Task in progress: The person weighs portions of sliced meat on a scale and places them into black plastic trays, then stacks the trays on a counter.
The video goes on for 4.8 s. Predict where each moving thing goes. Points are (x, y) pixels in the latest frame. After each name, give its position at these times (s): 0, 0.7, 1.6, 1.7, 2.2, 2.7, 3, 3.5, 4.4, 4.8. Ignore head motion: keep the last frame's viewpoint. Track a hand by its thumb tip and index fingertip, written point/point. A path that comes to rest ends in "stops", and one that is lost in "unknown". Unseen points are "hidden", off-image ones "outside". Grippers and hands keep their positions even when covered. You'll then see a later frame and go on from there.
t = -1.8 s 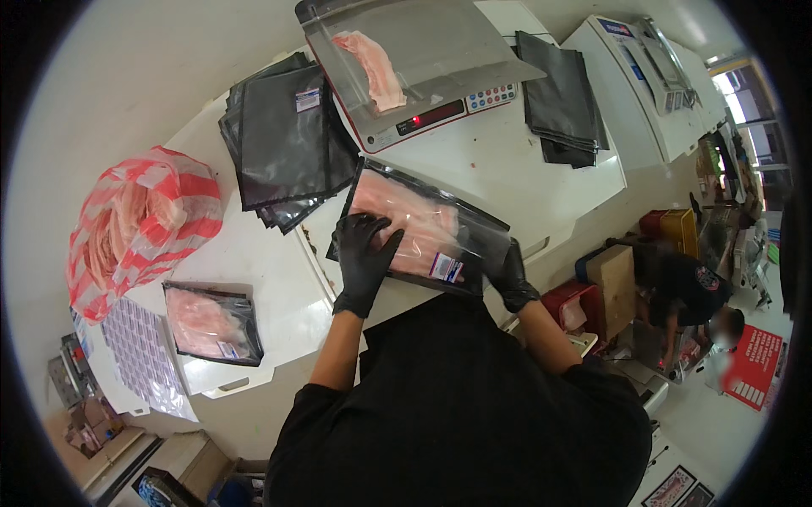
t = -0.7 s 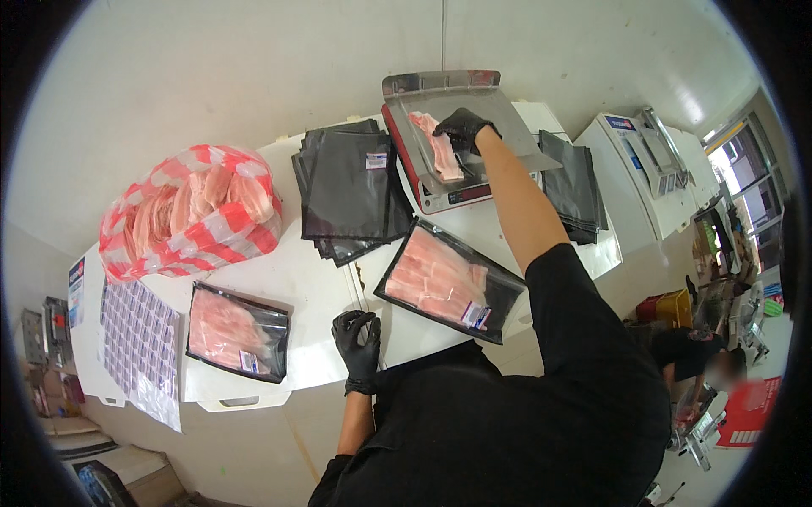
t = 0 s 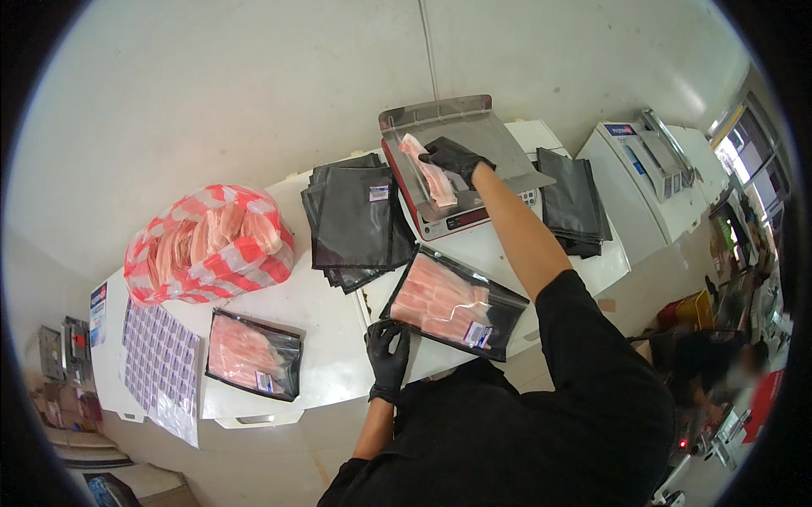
pink pork slice: (430, 172) (488, 258) (543, 303) (542, 304) (536, 316) (543, 320) (531, 318) (513, 339) hidden hidden
left hand: (405, 332)/(402, 328) (502, 279)/(489, 257) (544, 308)/(537, 305) (539, 299)/(536, 301) (526, 297)/(520, 283) (537, 308)/(531, 298) (519, 303)/(512, 290) (505, 338)/(504, 335) (445, 303)/(441, 292) (455, 298)/(448, 287)
right hand: (421, 160)/(424, 154) (520, 251)/(530, 209) (553, 288)/(541, 269) (555, 287)/(546, 262) (553, 327)/(539, 319) (564, 319)/(543, 306) (550, 330)/(532, 301) (533, 347)/(519, 330) (483, 320)/(479, 297) (526, 317)/(523, 306)

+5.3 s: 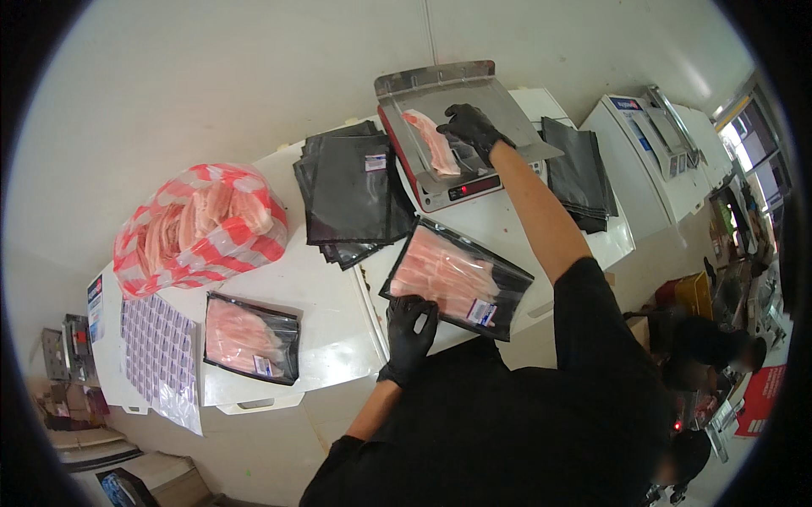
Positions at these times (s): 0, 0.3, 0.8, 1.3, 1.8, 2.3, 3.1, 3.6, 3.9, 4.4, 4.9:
pink pork slice: (434, 142) (420, 148) (438, 127) (531, 228) (570, 272) (568, 278) (557, 263) (558, 270) (563, 283) (536, 316) (455, 276)
left hand: (432, 312)/(430, 305) (396, 332)/(393, 327) (404, 304)/(401, 299) (503, 243)/(490, 223) (534, 268)/(521, 248) (533, 276)/(522, 265) (528, 260)/(524, 260) (523, 261)/(517, 256) (530, 274)/(524, 272) (504, 310)/(495, 307) (500, 320)/(501, 306)
right hand: (437, 132)/(445, 116) (418, 137)/(433, 134) (433, 121)/(432, 90) (512, 226)/(511, 182) (555, 258)/(547, 239) (553, 260)/(541, 249) (540, 269)/(532, 252) (542, 274)/(529, 268) (546, 286)/(532, 269) (544, 332)/(530, 315) (463, 299)/(459, 294)

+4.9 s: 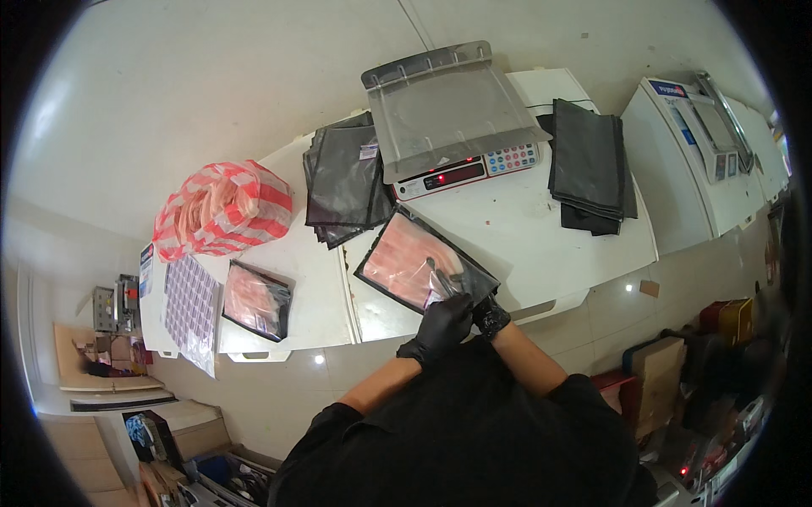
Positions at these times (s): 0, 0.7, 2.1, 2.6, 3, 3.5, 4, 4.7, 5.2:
black vacuum bag filled with meat slices: (422, 264) (432, 273) (427, 274) (380, 322) (227, 307) (247, 285) (252, 287) (248, 294) (245, 290)
left hand: (470, 316)/(474, 303) (429, 245)/(432, 232) (470, 318)/(479, 325) (329, 342)/(340, 329) (220, 337)/(239, 347) (257, 293)/(260, 293) (287, 390)/(283, 358) (275, 421)/(270, 392) (295, 354)/(306, 358)
right hand: (449, 289)/(449, 283) (463, 289)/(461, 272) (492, 263)/(503, 273) (407, 251)/(394, 222) (273, 250)/(265, 244) (300, 264)/(300, 266) (312, 281)/(310, 280) (304, 293)/(300, 288) (374, 188)/(376, 179)

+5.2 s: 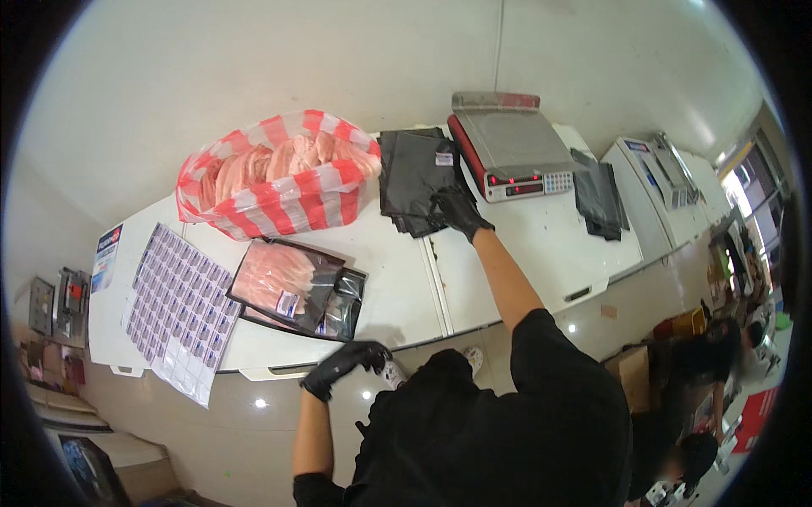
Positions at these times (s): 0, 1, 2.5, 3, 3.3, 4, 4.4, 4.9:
black vacuum bag with label: (419, 174) (418, 173) (485, 271) stops
pink pork slice: hidden hidden hidden hidden hidden (340, 138) (369, 130) (531, 191)
left hand: (376, 356)/(385, 361) (470, 347)/(480, 342) (355, 352)/(359, 344) (272, 347)/(264, 341) (275, 350)/(268, 344) (275, 349)/(272, 344) (269, 351)/(268, 347) (440, 290)/(437, 276)
right hand: (436, 194)/(432, 188) (418, 205)/(414, 208) (481, 256)/(477, 246) (330, 161)/(325, 147) (324, 155)/(332, 135) (350, 139)/(345, 124) (401, 140)/(389, 126) (532, 205)/(518, 198)

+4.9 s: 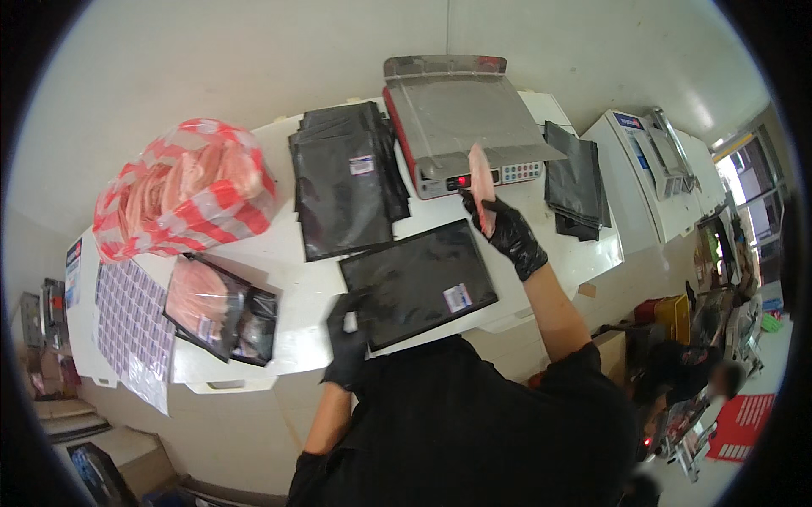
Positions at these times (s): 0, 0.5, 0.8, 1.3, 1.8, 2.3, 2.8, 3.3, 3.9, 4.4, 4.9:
black vacuum bag with label: (419, 284) (406, 286) (402, 288) (435, 267) (429, 264) (440, 263) stops
pink pork slice: (482, 189) (517, 251) (508, 262) (491, 272) (420, 289) stops
left hand: (361, 311)/(357, 295) (476, 280)/(461, 273) (462, 284)/(455, 277) (507, 289)/(502, 285) (507, 290)/(502, 277) (396, 303)/(387, 291) (265, 344)/(254, 337) (216, 358)/(211, 353) (223, 354)/(222, 351) stops
right hand: (486, 203)/(471, 192) (524, 258)/(507, 239) (516, 264)/(496, 251) (507, 281)/(494, 272) (431, 277)/(412, 261) (452, 276)/(434, 262) (544, 219)/(543, 211) (164, 197)/(146, 196) (148, 184)/(143, 188) (134, 204)/(131, 206) (148, 192)/(147, 194)

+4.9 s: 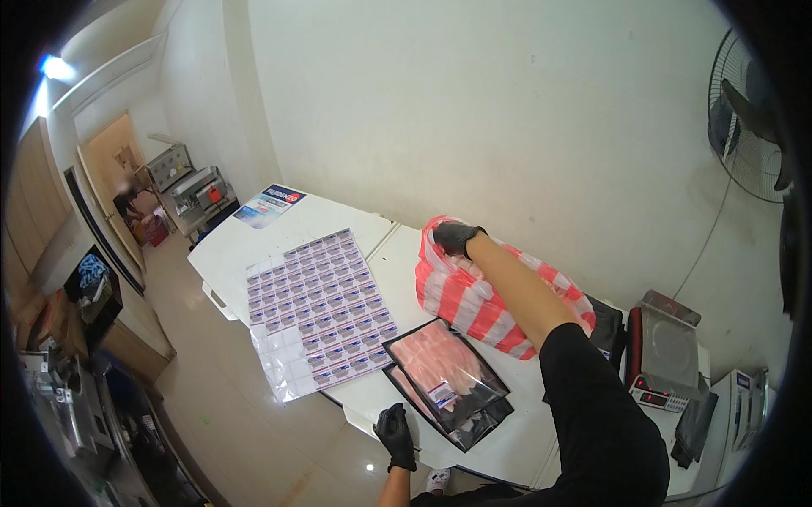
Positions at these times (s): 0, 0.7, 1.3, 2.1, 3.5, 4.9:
bunch of pork slices: hidden hidden hidden (451, 237) (558, 249) (669, 365)
left hand: (403, 409)/(403, 406) (403, 410)/(405, 406) (401, 412)/(403, 409) (404, 407)/(406, 403) (400, 404)/(402, 401) (613, 489)/(618, 484)
right hand: (449, 245)/(445, 243) (453, 245)/(449, 242) (441, 243)/(441, 245) (463, 236)/(452, 224) (553, 269)/(553, 246) (670, 367)/(673, 357)

